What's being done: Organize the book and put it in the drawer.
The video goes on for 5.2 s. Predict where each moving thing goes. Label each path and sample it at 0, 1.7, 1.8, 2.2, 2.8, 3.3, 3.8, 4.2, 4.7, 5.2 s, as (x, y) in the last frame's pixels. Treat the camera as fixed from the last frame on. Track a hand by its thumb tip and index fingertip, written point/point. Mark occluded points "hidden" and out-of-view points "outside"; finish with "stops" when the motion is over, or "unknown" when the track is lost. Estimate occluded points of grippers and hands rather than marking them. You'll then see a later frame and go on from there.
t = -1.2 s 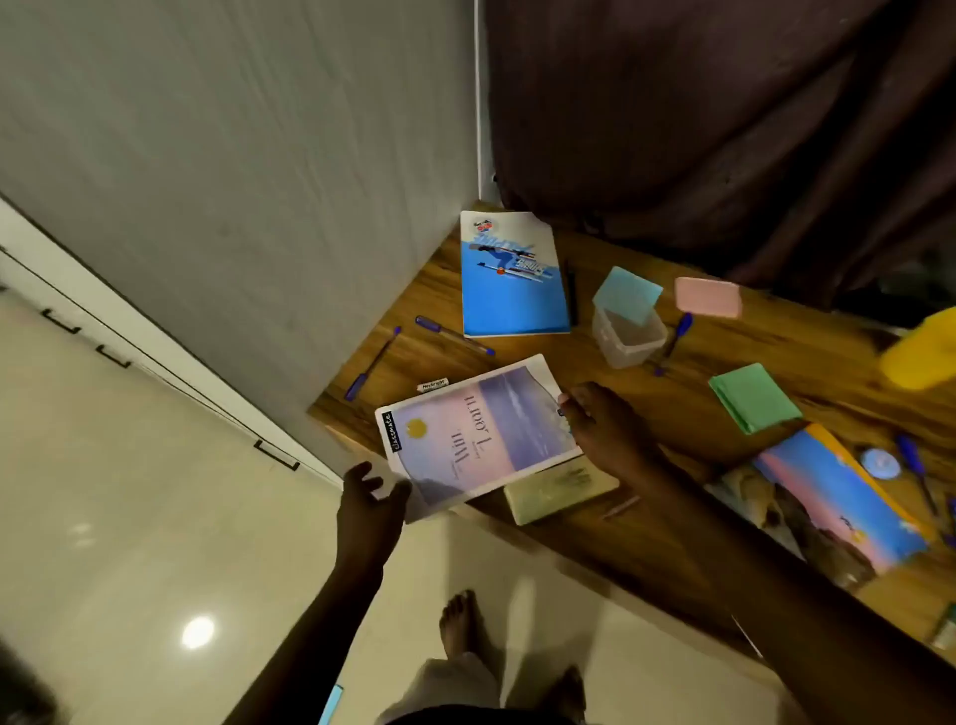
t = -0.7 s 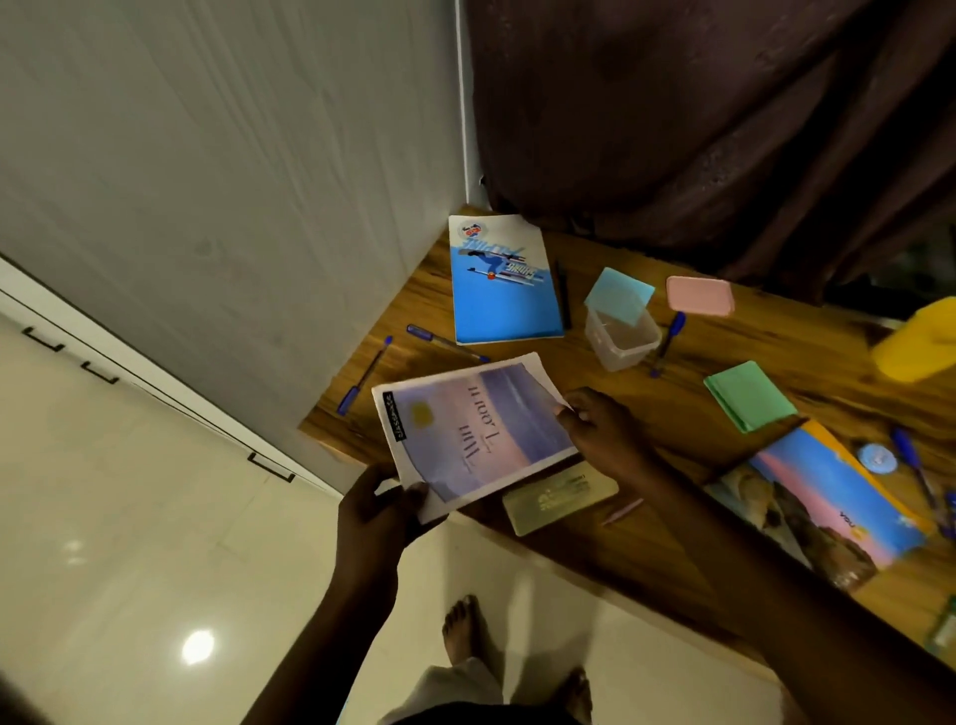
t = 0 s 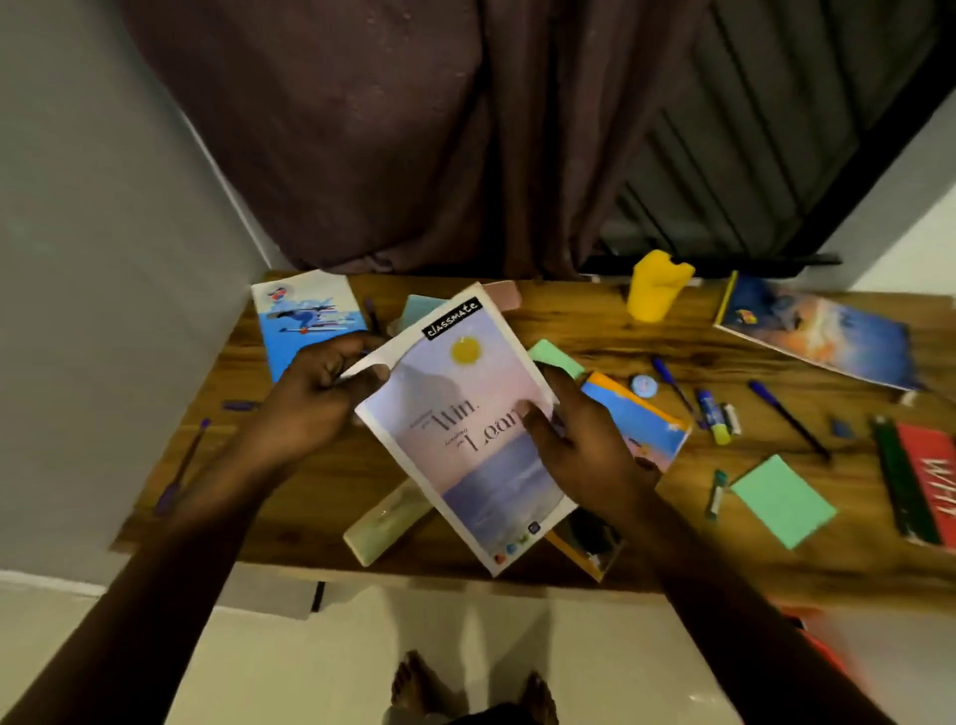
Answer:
lavender Classmate notebook: (466, 428) (593, 498) (593, 498) (592, 495) (607, 486) stops
blue and white skiing notebook: (309, 321) (309, 321) (309, 321) (309, 321) (309, 321) (303, 329) (324, 340) (322, 331) (334, 308) (484, 417)
left hand: (385, 369)/(403, 352) (550, 489)/(536, 484) (550, 487)/(535, 485) (556, 487)/(535, 481) (360, 396)/(354, 397) (269, 344)/(258, 326) (287, 347)/(280, 339) (293, 356)/(285, 340) (288, 301)/(263, 285) (406, 343)/(414, 307)

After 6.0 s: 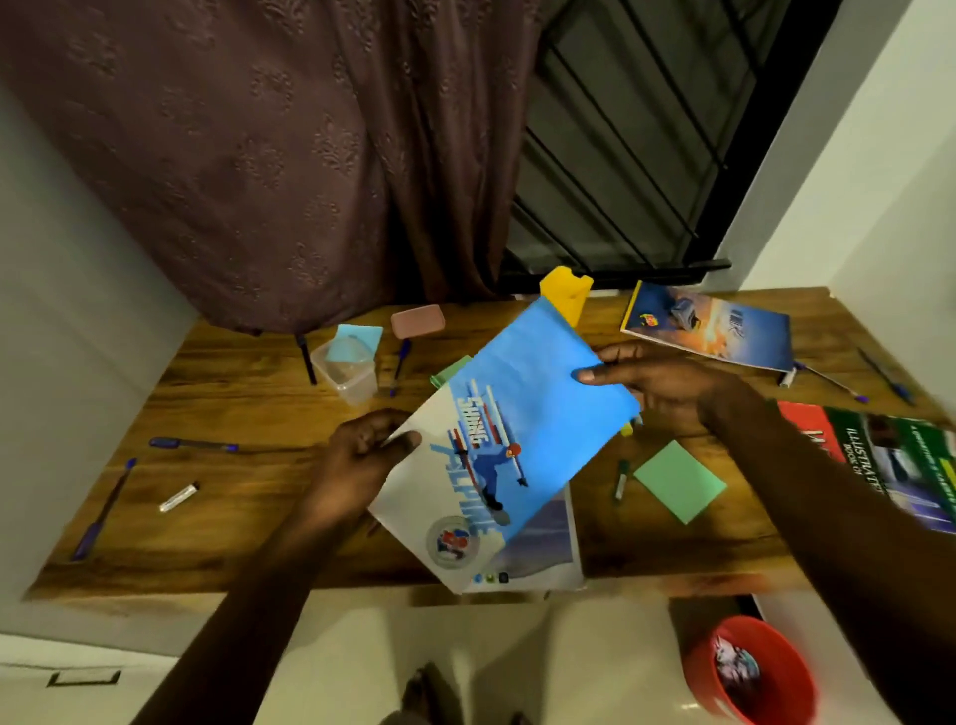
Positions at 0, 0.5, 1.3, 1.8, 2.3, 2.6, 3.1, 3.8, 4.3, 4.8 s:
blue and white skiing notebook: (500, 441) (517, 488) (514, 493) (517, 455) (517, 455) (517, 455) (517, 455) (517, 455) hidden hidden
The Quiet Ride car notebook: (708, 327) (708, 327) (708, 327) (708, 327) (682, 341) (672, 347) (680, 324) (621, 398) (515, 477) (513, 488)
left hand: (416, 436)/(423, 429) (460, 508)/(454, 499) (465, 490)/(452, 459) (589, 385)/(589, 366) (679, 352)/(667, 328) (691, 352)/(662, 329) (693, 341)/(672, 329) (607, 336)/(611, 338) (465, 472)/(477, 471) (471, 482)/(460, 483)
right hand: (583, 382)/(565, 378) (555, 462)/(554, 437) (551, 452)/(570, 439) (705, 374)/(714, 375) (788, 335)/(799, 334) (784, 333)/(801, 340) (784, 291)/(787, 288) (725, 309)/(703, 302) (586, 431)/(574, 426) (572, 470)/(567, 451)

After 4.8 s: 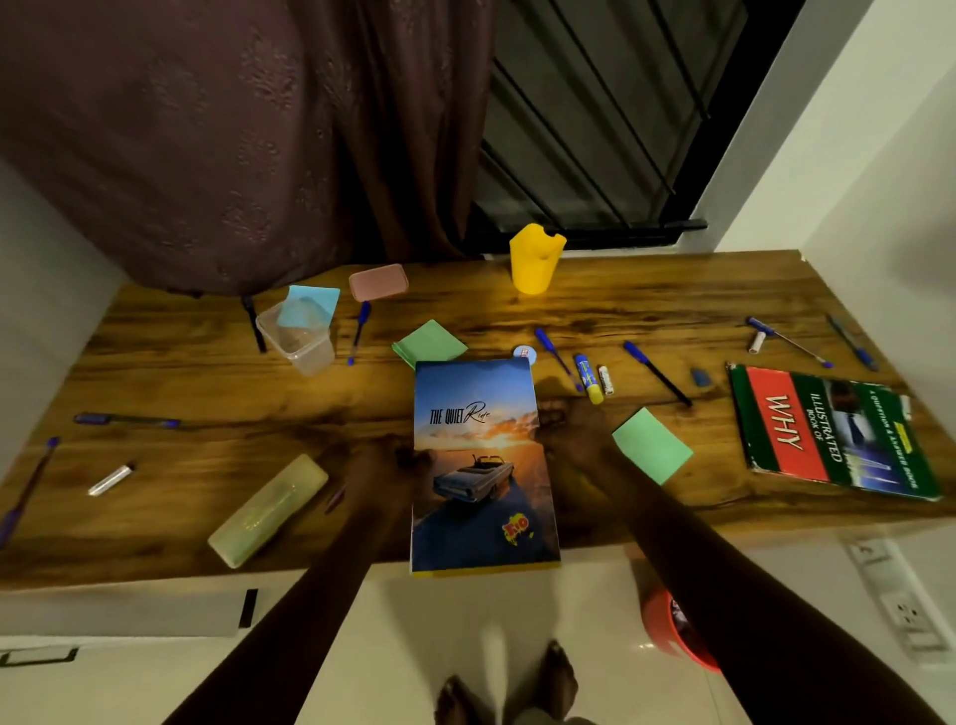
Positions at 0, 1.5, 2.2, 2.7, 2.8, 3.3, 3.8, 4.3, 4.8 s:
wooden desk drawer: hidden (724, 546) (714, 546) (725, 541) (725, 548) (732, 588) (782, 609) (775, 635) (765, 650)
left hand: (435, 458)/(423, 457) (554, 580)/(564, 581) (520, 555)/(543, 551) (528, 546)/(540, 536) (531, 551)/(542, 541) (570, 651)/(590, 647) (734, 668)/(717, 658) (747, 724)/(733, 722) outside
right hand: (541, 442)/(536, 422) (720, 575)/(700, 565) (744, 531)/(713, 528) (791, 527)/(741, 521) (792, 533)/(739, 528) (824, 633)/(775, 630) (882, 654)/(854, 640) (890, 708)/(872, 706) outside

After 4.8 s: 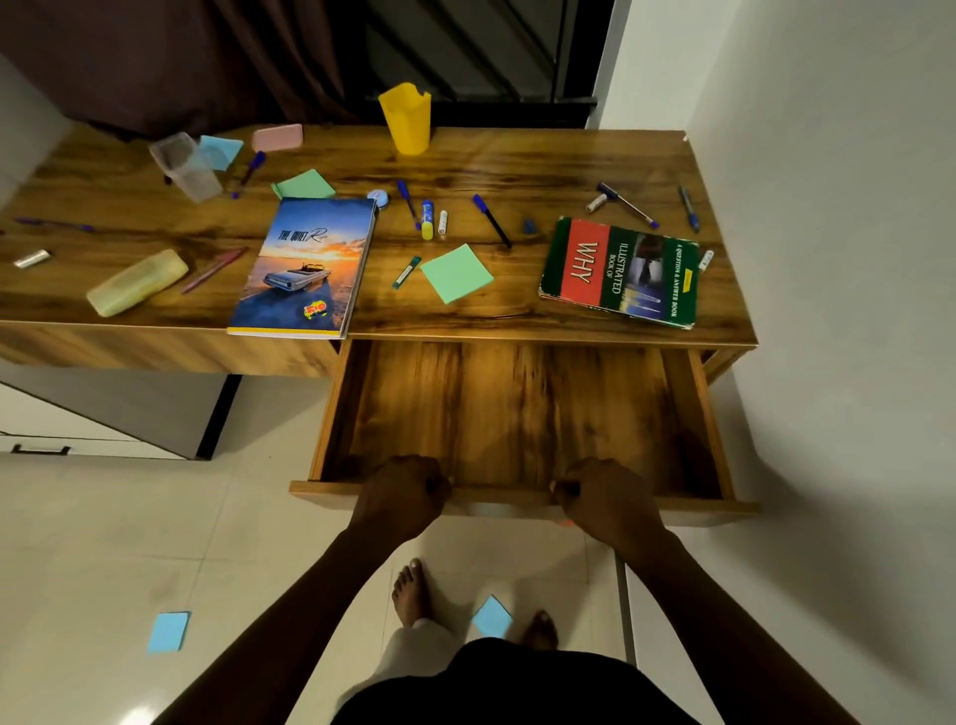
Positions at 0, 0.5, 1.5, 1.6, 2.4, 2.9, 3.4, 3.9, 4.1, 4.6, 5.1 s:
The Quiet Ride car notebook: (308, 265) (308, 265) (304, 260) (306, 264) (312, 336) (398, 446) (436, 407) (442, 402) (442, 401) (442, 398) (463, 396)
left hand: (446, 473)/(440, 483) (384, 437)/(386, 433) (257, 282)/(259, 291) (259, 285)/(263, 295) (262, 398)/(274, 371) (355, 507)/(366, 470) (401, 440)/(400, 429) (409, 442)/(406, 428) (408, 431)/(404, 422) (413, 424)/(400, 406) (513, 322)/(503, 295)
right hand: (553, 482)/(568, 488) (511, 446)/(518, 448) (327, 293)/(335, 294) (332, 291)/(340, 293) (370, 383)/(387, 368) (457, 505)/(471, 449) (480, 452)/(485, 427) (479, 452)/(487, 427) (473, 451)/(490, 426) (477, 444)/(491, 426) (630, 334)/(636, 331)

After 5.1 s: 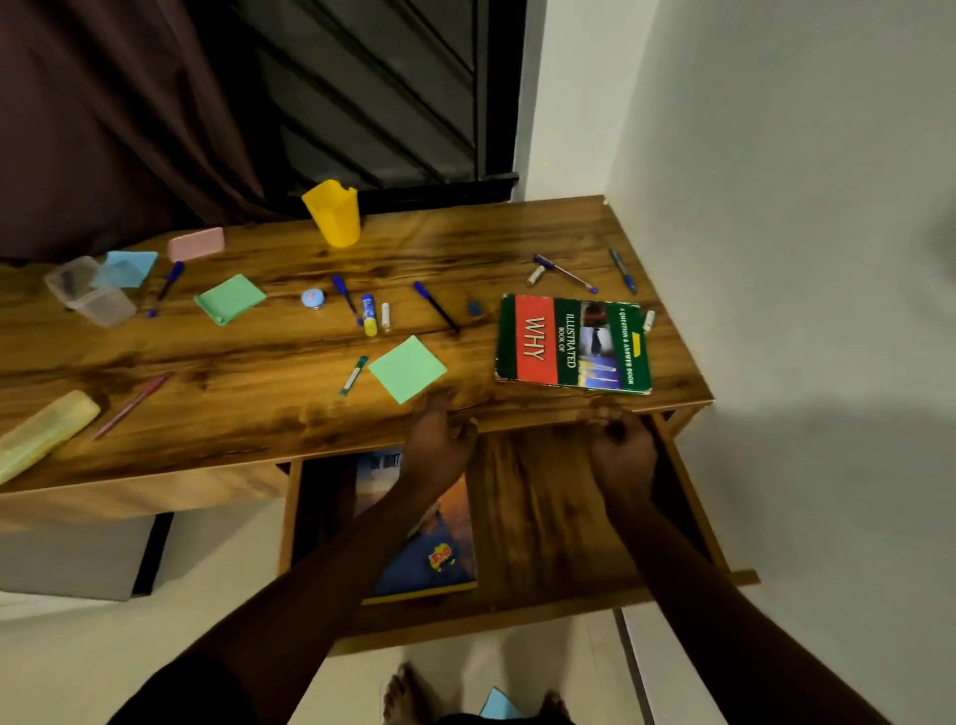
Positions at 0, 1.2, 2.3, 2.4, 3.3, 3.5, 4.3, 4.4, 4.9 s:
green and red WHY book: (574, 344) (590, 355) (570, 499) (570, 495) (566, 491) (574, 493) stops
wooden desk drawer: (505, 526) (505, 526) (505, 526) (505, 526) (505, 526) (505, 526) (513, 537) (513, 532) (506, 487)
left hand: (473, 423)/(458, 393) (507, 352)/(471, 340) (517, 510)/(520, 515) (516, 508)/(518, 511) (524, 526)/(519, 506) (524, 533)/(520, 503) (482, 629)/(479, 600) (480, 618)/(477, 590) (464, 518)/(464, 483)
right hand: (593, 417)/(597, 412) (670, 334)/(666, 331) (613, 509)/(611, 496) (608, 521)/(606, 495) (604, 523)/(602, 483) (607, 519)/(603, 485) (566, 620)/(554, 596) (564, 609)/(551, 587) (550, 505)/(534, 480)

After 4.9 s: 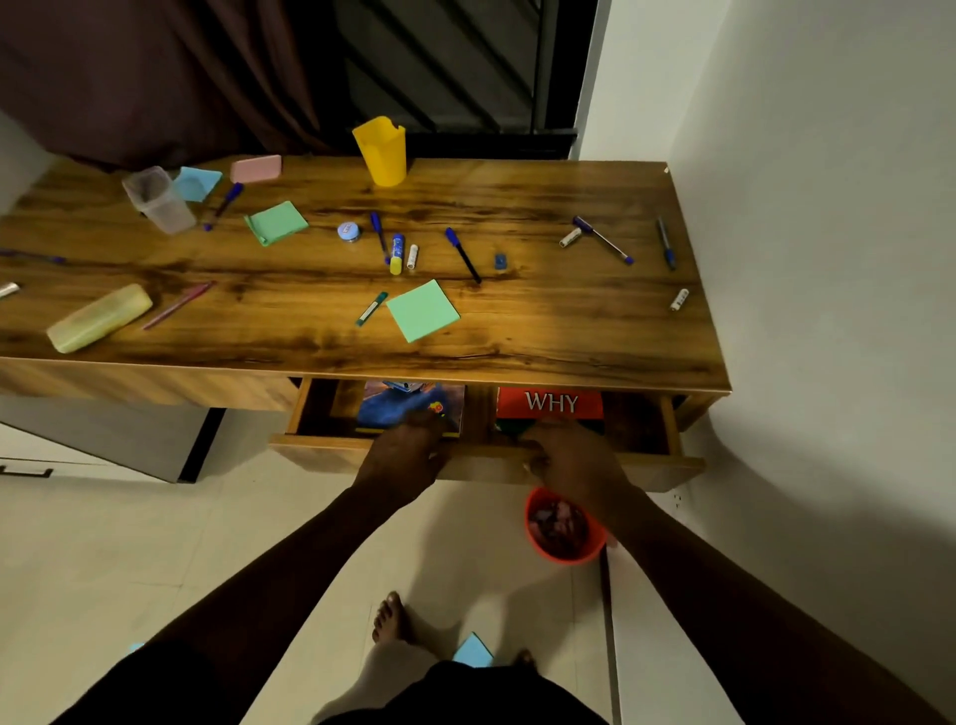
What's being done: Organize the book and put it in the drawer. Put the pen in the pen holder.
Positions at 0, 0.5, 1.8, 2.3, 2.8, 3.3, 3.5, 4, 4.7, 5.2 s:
wooden desk drawer: (485, 433) (483, 401) (377, 350) (377, 350) hidden hidden hidden hidden hidden hidden
yellow pen holder: (381, 151) (381, 151) (381, 151) (381, 151) (381, 151) (378, 151) (360, 148) (293, 219) (299, 260) (299, 260)
left hand: (445, 458)/(452, 426) (434, 407)/(455, 367) (327, 299)/(329, 287) (325, 221)/(324, 208) (342, 151)/(336, 145) (348, 139)/(358, 136) (323, 143)/(334, 136) (246, 208)/(248, 200) (229, 236)/(231, 232) (229, 204)/(229, 200)
right hand: (530, 461)/(520, 435) (529, 406)/(525, 374) (375, 300)/(389, 296) (369, 228)/(380, 227) (387, 150)/(405, 146) (376, 138)/(393, 136) (360, 134)/(372, 124) (291, 203)/(309, 185) (314, 228)/(328, 218) (372, 221)/(378, 214)

